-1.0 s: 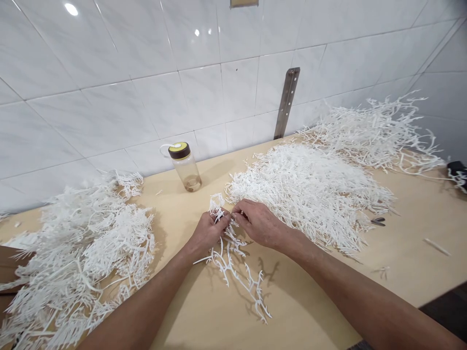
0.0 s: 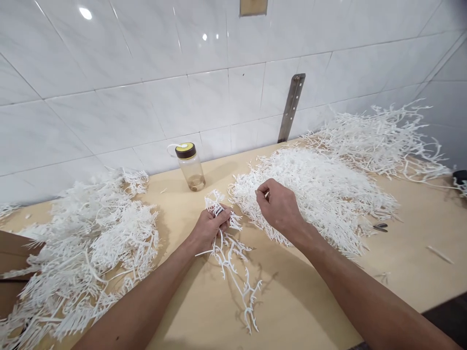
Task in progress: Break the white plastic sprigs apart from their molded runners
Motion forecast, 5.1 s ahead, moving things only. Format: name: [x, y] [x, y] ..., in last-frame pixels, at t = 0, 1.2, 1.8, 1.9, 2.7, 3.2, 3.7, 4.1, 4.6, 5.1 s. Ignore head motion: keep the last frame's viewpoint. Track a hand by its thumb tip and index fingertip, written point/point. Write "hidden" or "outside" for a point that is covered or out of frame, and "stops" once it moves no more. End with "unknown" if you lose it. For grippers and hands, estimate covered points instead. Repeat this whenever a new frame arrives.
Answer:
white plastic branched runner with sprigs: [230, 258] [232, 259] [237, 261] [238, 262] [235, 248] [236, 251] [236, 251] [235, 251] [236, 253] [231, 247]
right hand: [261, 194]/[261, 196] [237, 214]/[238, 220] [239, 219]/[240, 224] [239, 220]/[238, 224] [249, 205]/[249, 206] [236, 213]/[231, 215] [233, 217]/[237, 224] [235, 216]/[237, 224] [236, 217]/[236, 225] [249, 201]/[248, 202]

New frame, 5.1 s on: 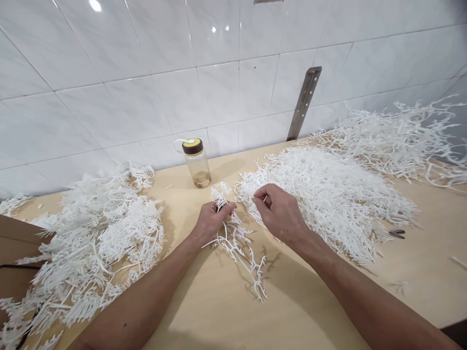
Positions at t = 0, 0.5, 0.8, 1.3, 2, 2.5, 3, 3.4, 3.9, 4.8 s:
right hand: [257, 199]/[256, 201] [240, 215]/[240, 222] [243, 215]/[242, 224] [241, 218]/[243, 224] [274, 187]/[272, 188] [239, 216]/[239, 220] [240, 215]/[239, 220] [242, 219]/[241, 223] [237, 220]/[236, 223] [238, 216]/[236, 222]

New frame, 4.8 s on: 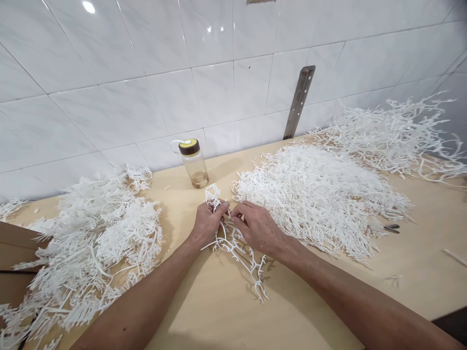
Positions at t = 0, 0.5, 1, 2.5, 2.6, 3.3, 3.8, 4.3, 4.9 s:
white plastic branched runner with sprigs: [235, 245] [231, 250] [231, 268] [233, 253] [233, 253] [232, 255] [232, 254] [233, 253] [235, 250]
left hand: [232, 202]/[227, 212] [236, 204]/[235, 215] [251, 227]/[251, 239] [240, 205]/[234, 217] [239, 205]/[235, 216] [240, 206]/[233, 217] [244, 208]/[233, 222] [242, 208]/[233, 221] [238, 204]/[233, 216]
right hand: [235, 216]/[233, 221] [264, 189]/[262, 188] [247, 198]/[245, 202] [240, 202]/[254, 215] [242, 199]/[252, 216] [245, 208]/[247, 214] [248, 210]/[249, 215] [266, 188]/[268, 192] [246, 207]/[243, 210]

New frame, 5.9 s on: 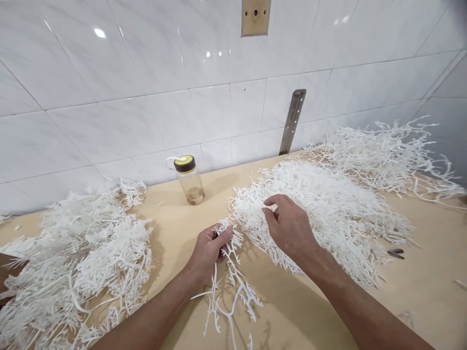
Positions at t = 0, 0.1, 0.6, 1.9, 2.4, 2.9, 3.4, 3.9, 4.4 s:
right hand: [266, 209]/[264, 209] [255, 216]/[252, 218] [241, 230]/[237, 234] [240, 235]/[238, 242] [239, 236]/[236, 239] [242, 228]/[243, 232] [237, 235]/[235, 240] [238, 237]/[235, 241] [236, 246]/[236, 251]

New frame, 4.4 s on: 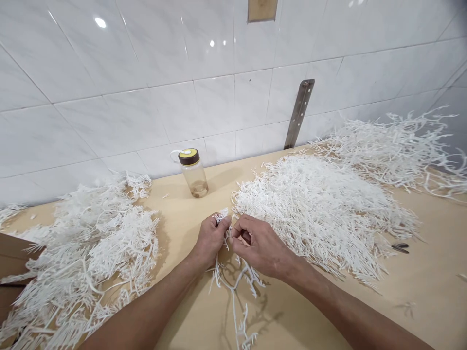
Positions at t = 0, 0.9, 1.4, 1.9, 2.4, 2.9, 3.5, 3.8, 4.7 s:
white plastic branched runner with sprigs: [234, 274] [233, 273] [232, 273] [230, 277] [230, 278] [230, 277] [230, 275] [230, 278] [223, 278]
left hand: [236, 216]/[228, 230] [236, 217]/[228, 229] [240, 221]/[234, 232] [249, 233]/[240, 235] [246, 231]/[238, 218] [236, 224]/[235, 223] [243, 232]/[243, 235] [244, 234]/[241, 237] [238, 232]/[237, 243]
right hand: [239, 236]/[239, 240] [239, 229]/[238, 237] [261, 207]/[260, 209] [251, 224]/[236, 218] [248, 223]/[245, 224] [244, 217]/[250, 227] [243, 221]/[244, 230] [243, 221]/[244, 231] [247, 223]/[245, 231]

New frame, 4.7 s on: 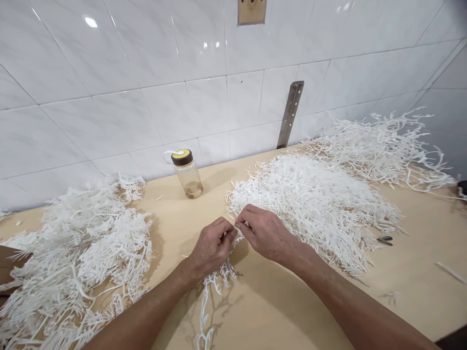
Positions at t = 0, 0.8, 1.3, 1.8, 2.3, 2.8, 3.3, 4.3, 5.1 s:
left hand: [232, 231]/[230, 242] [231, 225]/[234, 230] [230, 228]/[232, 233] [231, 229]/[230, 237] [229, 224]/[230, 232] [228, 226]/[231, 235] [229, 225]/[231, 234] [228, 226]/[225, 238] [230, 220]/[228, 215]
right hand: [240, 222]/[238, 230] [236, 221]/[235, 226] [240, 223]/[238, 228] [253, 208]/[249, 211] [235, 224]/[234, 229] [238, 223]/[235, 229] [237, 224]/[235, 231] [236, 224]/[236, 231] [234, 220]/[236, 227]

